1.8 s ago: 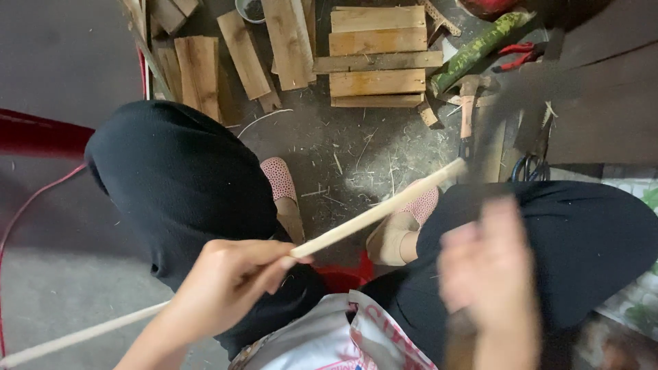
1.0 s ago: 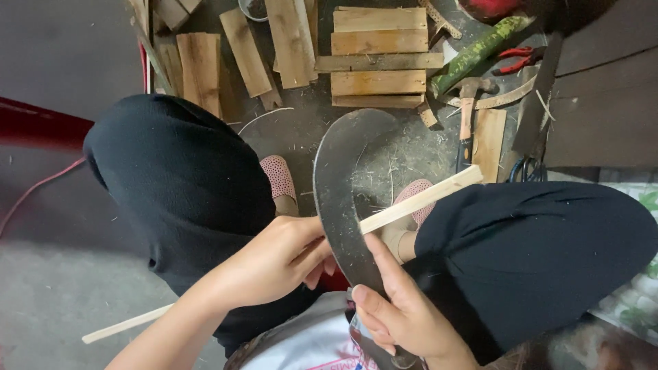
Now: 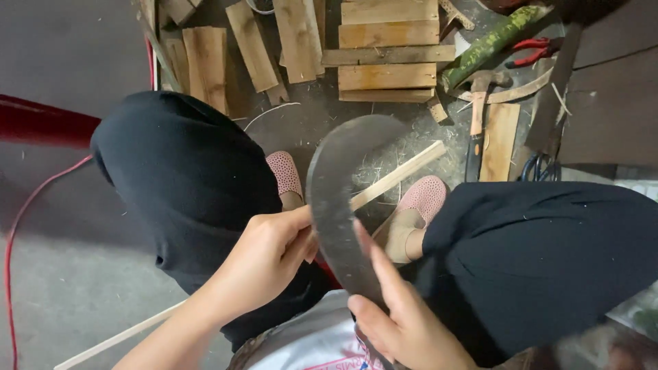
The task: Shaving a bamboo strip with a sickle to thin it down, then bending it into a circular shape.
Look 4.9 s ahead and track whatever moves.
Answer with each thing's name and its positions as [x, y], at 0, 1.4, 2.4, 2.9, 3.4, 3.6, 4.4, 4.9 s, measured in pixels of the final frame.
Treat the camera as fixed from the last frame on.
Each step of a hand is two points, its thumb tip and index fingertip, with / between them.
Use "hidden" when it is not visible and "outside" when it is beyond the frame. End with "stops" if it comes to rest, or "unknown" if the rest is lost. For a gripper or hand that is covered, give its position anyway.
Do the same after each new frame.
thin pale bamboo strip: [262, 262] [242, 265] [238, 271] [250, 267] [272, 269] [234, 288] [269, 270] [230, 287]
curved sickle with wooden handle: [355, 267] [400, 257] [442, 244] [347, 264] [335, 285] [490, 219] [337, 279] [442, 245]
left hand: [314, 242]/[336, 233] [309, 226]/[321, 222] [303, 239]/[314, 237] [314, 244]/[322, 252] [302, 270]/[307, 273] [281, 276]/[306, 271] [316, 256]/[319, 264] [316, 250]/[321, 259]
right hand: [358, 308]/[353, 230] [413, 303]/[415, 243] [441, 288]/[431, 255] [355, 288]/[342, 252] [344, 312]/[336, 274] [470, 253]/[484, 241] [344, 300]/[327, 278] [448, 275]/[416, 256]

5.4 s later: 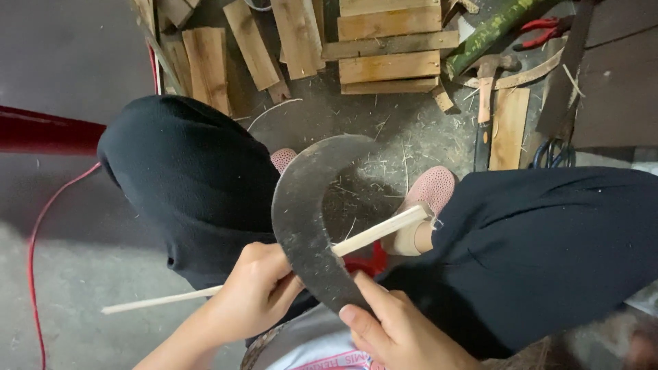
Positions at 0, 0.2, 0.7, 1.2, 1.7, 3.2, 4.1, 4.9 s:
thin pale bamboo strip: [272, 274] [227, 307] [246, 272] [272, 265] [283, 270] [258, 249] [299, 273] [260, 260]
curved sickle with wooden handle: [334, 288] [574, 202] [373, 258] [331, 273] [332, 279] [437, 253] [470, 237] [464, 232]
left hand: [308, 279]/[313, 276] [294, 283]/[307, 284] [327, 244]/[339, 246] [294, 270]/[299, 270] [299, 275]/[290, 288] [281, 244]/[295, 235] [302, 283]/[309, 271] [295, 251]/[308, 233]
right hand: [348, 311]/[331, 296] [563, 215]/[546, 188] [376, 270]/[366, 215] [340, 297]/[333, 249] [348, 315]/[346, 277] [440, 279]/[427, 219] [480, 241]/[461, 215] [482, 233]/[439, 185]

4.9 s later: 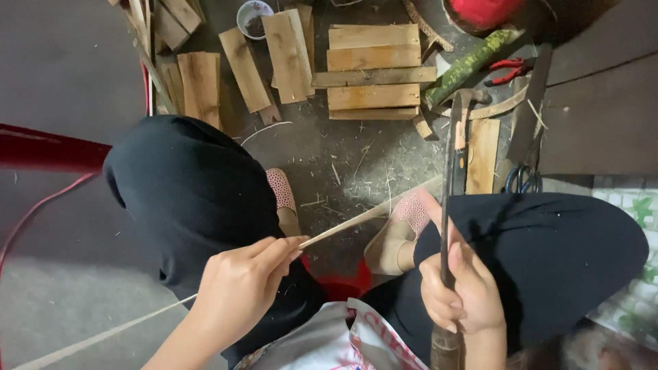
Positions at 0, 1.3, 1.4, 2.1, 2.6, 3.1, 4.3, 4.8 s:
thin pale bamboo strip: [252, 270] [263, 271] [258, 272] [305, 276] [259, 269] [285, 257] [230, 280] [269, 281]
curved sickle with wooden handle: [445, 242] [466, 246] [438, 241] [330, 297] [459, 248] [332, 290] [548, 230] [374, 279]
left hand: [287, 261]/[299, 243] [314, 254]/[325, 256] [318, 248]/[328, 249] [311, 293]/[324, 282] [303, 251]/[312, 250] [311, 261]/[326, 254] [263, 264]/[275, 273] [310, 271]/[315, 278]
right hand: [461, 242]/[422, 198] [482, 250]/[449, 193] [449, 265]/[449, 210] [345, 330]/[330, 268] [453, 273]/[449, 211] [343, 311]/[325, 292] [535, 244]/[520, 221] [377, 299]/[373, 246]

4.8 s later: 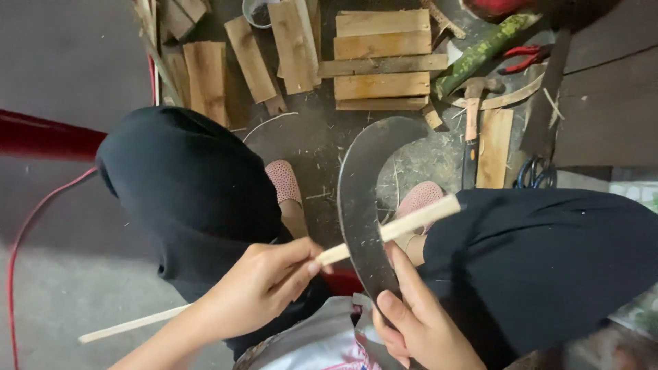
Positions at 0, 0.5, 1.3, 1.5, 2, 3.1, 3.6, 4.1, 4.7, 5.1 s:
thin pale bamboo strip: [272, 277] [271, 283] [222, 277] [237, 282] [261, 283] [224, 298] [256, 284] [217, 315] [230, 297] [217, 303]
curved sickle with wooden handle: [378, 277] [357, 284] [564, 239] [428, 253] [376, 267] [396, 262] [363, 272] [525, 225] [346, 287] [439, 250]
left hand: [313, 268]/[319, 276] [338, 274]/[346, 269] [276, 256]/[296, 241] [302, 249]/[324, 234] [349, 254]/[348, 268] [318, 252]/[325, 253] [340, 262]/[348, 260] [294, 285]/[305, 280] [317, 276]/[329, 266] [314, 259]/[326, 255]
right hand: [381, 297]/[378, 244] [359, 310]/[356, 240] [558, 269]/[556, 196] [435, 285]/[429, 224] [377, 281]/[373, 230] [400, 286]/[391, 232] [364, 294]/[362, 240] [522, 235]/[523, 193] [356, 316]/[339, 259] [461, 257]/[416, 254]

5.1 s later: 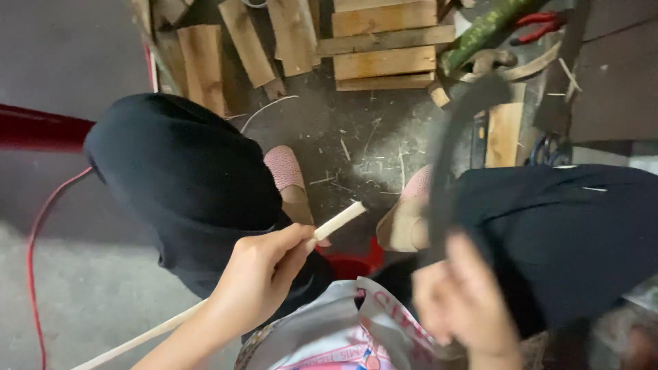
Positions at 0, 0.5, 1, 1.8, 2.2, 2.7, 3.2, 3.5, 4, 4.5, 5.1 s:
thin pale bamboo strip: [211, 299] [213, 289] [192, 303] [214, 281] [183, 233] [177, 231] [274, 200] [290, 214] [341, 274] [355, 351] [361, 359]
curved sickle with wooden handle: [437, 236] [342, 278] [470, 212] [419, 215] [375, 227] [374, 240] stops
left hand: [309, 251]/[322, 246] [308, 265]/[315, 258] [298, 269]/[307, 266] [298, 223]/[312, 209] [314, 177]/[331, 160] [329, 194]/[355, 181] [163, 222]/[52, 193] [53, 233]/[78, 210] [99, 235]/[86, 200] [235, 227]/[230, 188] [328, 220]/[357, 198]
right hand: [462, 244]/[414, 242] [350, 301]/[330, 271] [462, 227]/[466, 215] [422, 232]/[413, 181] [360, 212]/[370, 199] [368, 191]/[408, 135] [513, 186]/[505, 190] [521, 190]/[513, 193] [570, 220]/[563, 192] [466, 225]/[446, 191] [388, 235]/[375, 219]

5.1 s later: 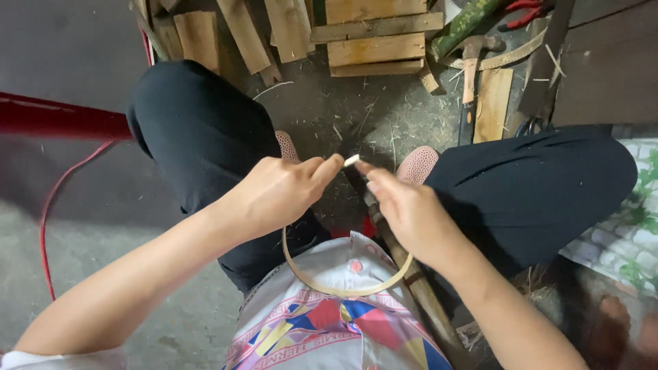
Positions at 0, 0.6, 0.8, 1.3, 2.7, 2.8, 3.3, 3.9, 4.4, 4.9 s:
thin pale bamboo strip: [347, 294] [343, 297] [342, 296] [342, 300] [347, 294] [350, 283] [356, 281] [348, 294] [355, 293] [353, 292]
left hand: [317, 171]/[344, 150] [324, 184]/[342, 173] [326, 187]/[343, 176] [329, 187]/[341, 181] [355, 179]/[346, 162] [349, 165]/[342, 129] [339, 179]/[347, 179] [348, 191]/[350, 180] [344, 189]/[355, 179] [353, 193]/[354, 188]
right hand: [373, 185]/[361, 172] [362, 199]/[361, 188] [355, 198]/[362, 193] [355, 208]/[364, 186] [367, 175]/[360, 175] [374, 164]/[368, 164] [384, 166]/[378, 161] [363, 187]/[359, 180] [370, 198]/[362, 180] [376, 198]/[359, 179]

